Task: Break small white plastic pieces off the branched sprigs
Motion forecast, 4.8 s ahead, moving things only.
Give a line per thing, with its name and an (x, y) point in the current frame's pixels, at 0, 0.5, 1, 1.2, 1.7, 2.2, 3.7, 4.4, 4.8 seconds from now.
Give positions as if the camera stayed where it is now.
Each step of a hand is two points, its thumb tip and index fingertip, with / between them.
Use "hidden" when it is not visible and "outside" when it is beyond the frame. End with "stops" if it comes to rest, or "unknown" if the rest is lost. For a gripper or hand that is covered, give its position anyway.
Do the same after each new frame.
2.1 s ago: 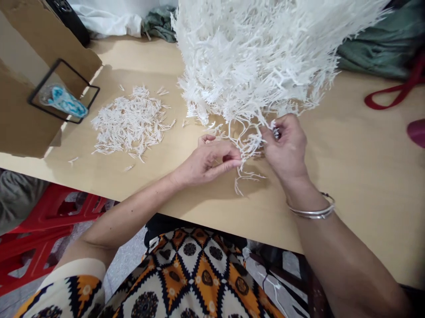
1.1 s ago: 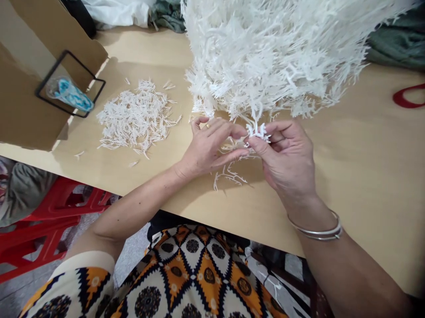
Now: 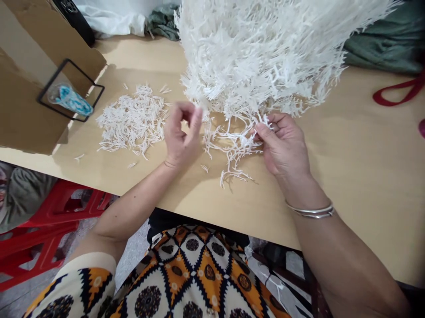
white branched plastic sprig: (238, 143) (240, 143) (240, 144) (243, 142) (235, 143) (232, 150) (233, 155) (232, 148) (233, 151)
left hand: (199, 109)/(193, 116) (219, 127)/(209, 107) (238, 148)/(231, 154) (245, 161)/(237, 165) (159, 96)/(155, 100) (238, 142)/(226, 139) (236, 144)/(223, 153) (178, 107)/(177, 110) (242, 143)/(233, 137)
right hand: (254, 125)/(266, 122) (256, 126)/(268, 122) (239, 137)/(247, 132) (250, 131)/(257, 126) (248, 141)/(255, 129) (239, 151)/(224, 130) (238, 142)/(235, 144) (251, 130)/(255, 129) (239, 137)/(241, 137)

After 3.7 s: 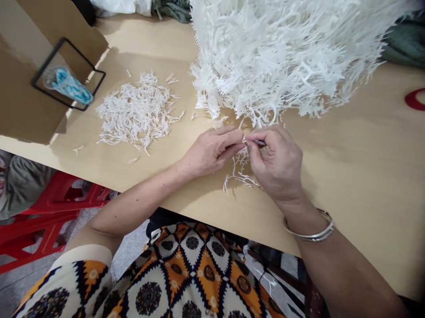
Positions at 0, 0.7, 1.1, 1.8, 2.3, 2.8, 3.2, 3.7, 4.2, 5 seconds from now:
white branched plastic sprig: (242, 155) (241, 147) (242, 151) (242, 156) (241, 146) (241, 152) (255, 151) (256, 145) (258, 145) hidden
left hand: (248, 144)/(231, 153) (184, 99)/(183, 103) (255, 144)/(244, 136) (248, 155)/(239, 160) (190, 99)/(185, 94) (245, 138)/(235, 140) (250, 145)/(238, 151) (162, 89)/(150, 84) (230, 132)/(225, 113) (214, 138)/(226, 117)
right hand: (249, 142)/(245, 144) (265, 129)/(268, 128) (251, 136)/(254, 136) (254, 137)/(253, 137) (260, 130)/(265, 129) (252, 137)/(251, 136) (272, 126)/(277, 125) (374, 100)/(322, 115) (280, 121)/(282, 116) unknown

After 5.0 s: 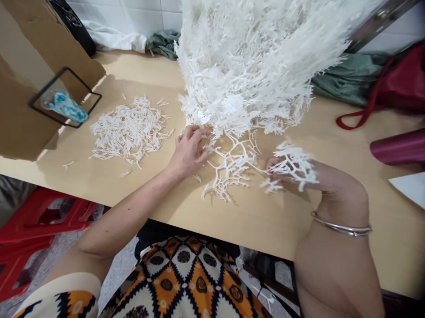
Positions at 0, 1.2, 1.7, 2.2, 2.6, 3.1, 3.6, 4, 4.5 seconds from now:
white branched plastic sprig: hidden hidden hidden (299, 165) (236, 157) (225, 154) (241, 159) (232, 164) (237, 168)
left hand: (201, 152)/(210, 134) (204, 140)/(206, 143) (223, 158)/(229, 140) (221, 153)/(223, 145) (225, 162)/(221, 148) (218, 147)/(215, 141) (214, 151)/(207, 150) (221, 160)/(214, 155) (221, 154)/(218, 154)

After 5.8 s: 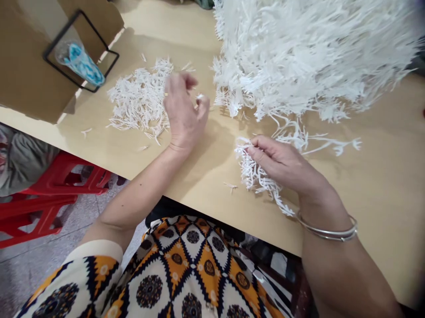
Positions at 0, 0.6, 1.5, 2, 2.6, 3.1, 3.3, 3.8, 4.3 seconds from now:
white branched plastic sprig: (274, 159) (278, 158) (276, 155) (279, 151) (280, 151) (278, 151) (278, 150) (280, 152) (270, 154)
pile of small white plastic pieces: (143, 98) (143, 98) (143, 98) (143, 98) (143, 98) (131, 87) (126, 87) (135, 86) (135, 86)
left hand: (197, 104)/(197, 91) (242, 138)/(238, 139) (220, 122)/(230, 124) (188, 101)/(195, 106) (241, 194)/(243, 195) (191, 88)/(187, 89) (182, 83)/(184, 84) (238, 137)/(234, 129) (242, 146)/(233, 144)
right hand: (247, 149)/(259, 160) (248, 145)/(257, 156) (255, 137)/(260, 150) (258, 137)/(265, 149) (258, 136)/(266, 149) (256, 137)/(262, 150) (256, 138)/(262, 150) (250, 142)/(255, 139) (242, 145)/(241, 144)

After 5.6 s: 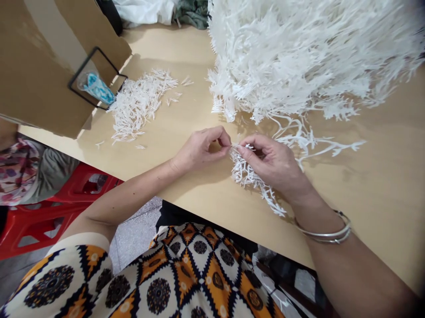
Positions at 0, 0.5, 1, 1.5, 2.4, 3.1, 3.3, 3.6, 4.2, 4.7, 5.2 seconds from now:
white branched plastic sprig: (269, 161) (264, 160) (262, 160) (263, 162) (261, 161) (261, 162) (262, 162) (257, 158) (257, 160) (255, 160) (249, 158)
left hand: (228, 147)/(225, 147) (230, 144)/(227, 147) (176, 94)/(166, 91) (236, 151)/(243, 134) (234, 150)/(232, 146) (226, 151)/(225, 150) (223, 148)/(222, 148) (211, 132)/(210, 131) (233, 143)/(221, 140) (216, 136)/(217, 134) (226, 136)/(217, 130)
right hand: (238, 148)/(238, 151) (236, 149)/(234, 153) (236, 151)/(241, 143) (233, 157)/(248, 141) (235, 149)/(238, 145) (227, 155)/(232, 146) (230, 154)/(231, 150) (231, 154)/(234, 151) (230, 149)/(234, 140) (229, 155)/(231, 155) (225, 79)/(214, 59)

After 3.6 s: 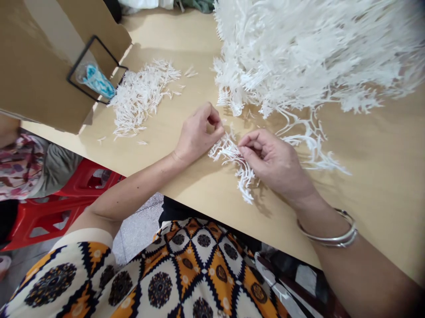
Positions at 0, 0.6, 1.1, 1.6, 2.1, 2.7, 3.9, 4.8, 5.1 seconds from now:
white branched plastic sprig: (266, 155) (265, 157) (263, 157) (257, 155) (259, 153) (250, 157) (268, 158) (265, 155) (266, 153)
left hand: (216, 127)/(215, 126) (240, 139)/(227, 135) (222, 132)/(223, 129) (232, 131)/(223, 124) (233, 134)/(223, 120) (234, 132)/(232, 130) (207, 118)/(208, 121) (237, 145)/(234, 132) (234, 132)/(223, 136)
right hand: (237, 151)/(240, 147) (236, 145)/(241, 135) (235, 151)/(238, 151) (235, 67)/(223, 42) (231, 132)/(230, 132) (240, 109)/(230, 106) (241, 147)/(244, 142) (226, 143)/(236, 148) (229, 141)/(233, 140)

